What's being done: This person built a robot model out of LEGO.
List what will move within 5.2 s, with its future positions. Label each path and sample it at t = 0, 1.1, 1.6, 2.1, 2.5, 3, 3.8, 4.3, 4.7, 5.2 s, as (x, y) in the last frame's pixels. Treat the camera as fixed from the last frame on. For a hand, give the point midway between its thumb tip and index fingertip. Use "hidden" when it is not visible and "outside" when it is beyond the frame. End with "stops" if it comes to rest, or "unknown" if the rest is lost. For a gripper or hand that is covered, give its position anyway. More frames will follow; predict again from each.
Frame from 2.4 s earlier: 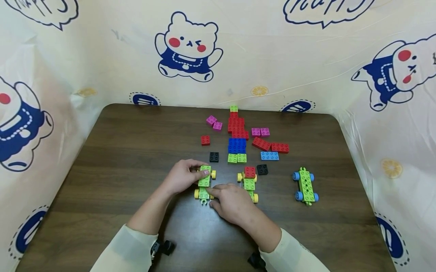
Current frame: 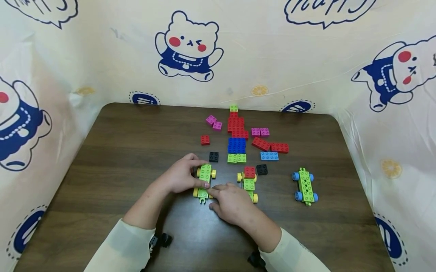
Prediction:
small square red brick: (205, 140) (205, 140) (204, 140) (204, 142) (203, 145) (201, 152) (203, 166) (204, 169) stops
left hand: (202, 174) (195, 147) (199, 140) (198, 143) (196, 145) (195, 152) (198, 166) (199, 169) stops

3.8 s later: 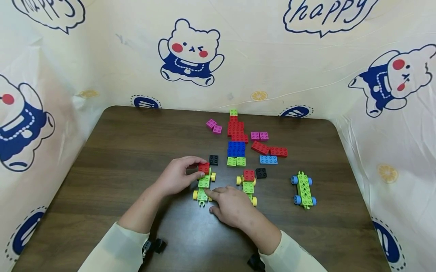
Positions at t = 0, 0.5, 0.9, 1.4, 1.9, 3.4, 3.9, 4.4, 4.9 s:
left hand: (198, 168) (199, 171) (199, 172) (199, 172) (200, 172) (199, 162) (226, 152) (244, 147) (249, 147)
right hand: (198, 201) (199, 201) (199, 201) (199, 201) (199, 202) (247, 166) (261, 157) (263, 152) (256, 148)

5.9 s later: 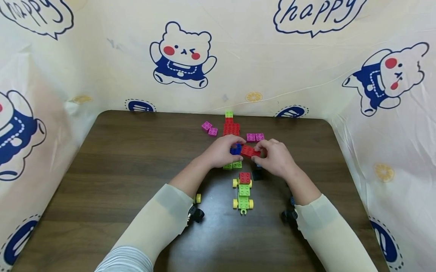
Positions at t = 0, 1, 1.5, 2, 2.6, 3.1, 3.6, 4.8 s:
long red brick: (250, 152) (238, 156) (234, 156) (231, 154) (232, 155) (230, 157) (228, 161) (224, 163)
light blue flat brick: (263, 161) (263, 161) (262, 163) (262, 160) (252, 162) (245, 166) (241, 167) (239, 164)
left hand: (237, 151) (226, 155) (223, 155) (220, 154) (223, 154) (222, 155) (221, 160) (222, 163)
right hand: (247, 156) (256, 159) (254, 163) (252, 160) (242, 160) (237, 162) (233, 164) (231, 164)

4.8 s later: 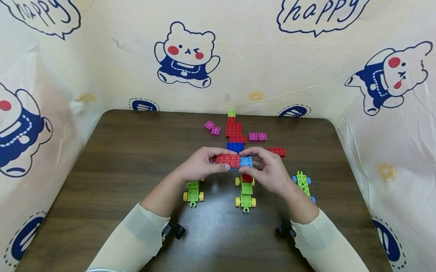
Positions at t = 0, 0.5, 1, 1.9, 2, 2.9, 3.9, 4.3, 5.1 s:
long red brick: (228, 161) (228, 160) (229, 164) (227, 163) (226, 163) (219, 156) stops
light blue flat brick: (243, 162) (243, 163) (244, 164) (244, 164) (242, 163) (234, 155) stops
long red brick: (277, 152) (277, 152) (277, 152) (277, 152) (277, 152) hidden (274, 152) (272, 152) (254, 155)
left hand: (226, 161) (226, 161) (226, 165) (226, 163) (224, 163) (217, 156) (216, 152) stops
right hand: (234, 163) (236, 159) (238, 160) (240, 161) (238, 159) (258, 144) (265, 152) (261, 150) (243, 155)

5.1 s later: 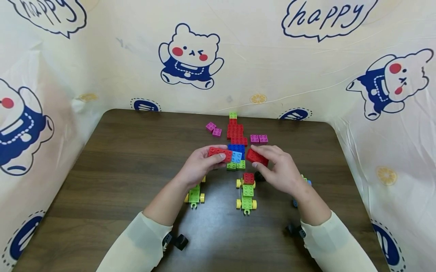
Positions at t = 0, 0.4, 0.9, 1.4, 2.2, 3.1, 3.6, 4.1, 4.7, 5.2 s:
long red brick: (220, 155) (223, 156) (224, 157) (224, 159) (218, 158) (214, 156) (213, 159) (216, 157) (207, 163) (208, 168)
long red brick: (258, 157) (250, 160) (247, 161) (246, 164) (242, 167) (237, 166) (237, 166) (238, 164) (227, 167) hidden
left hand: (219, 152) (221, 153) (222, 154) (225, 158) (221, 156) (212, 153) (212, 155) (192, 146) (187, 169) (196, 174)
right hand: (245, 157) (237, 162) (234, 163) (235, 166) (228, 166) (221, 165) (220, 165) (218, 163) (206, 168) (206, 172)

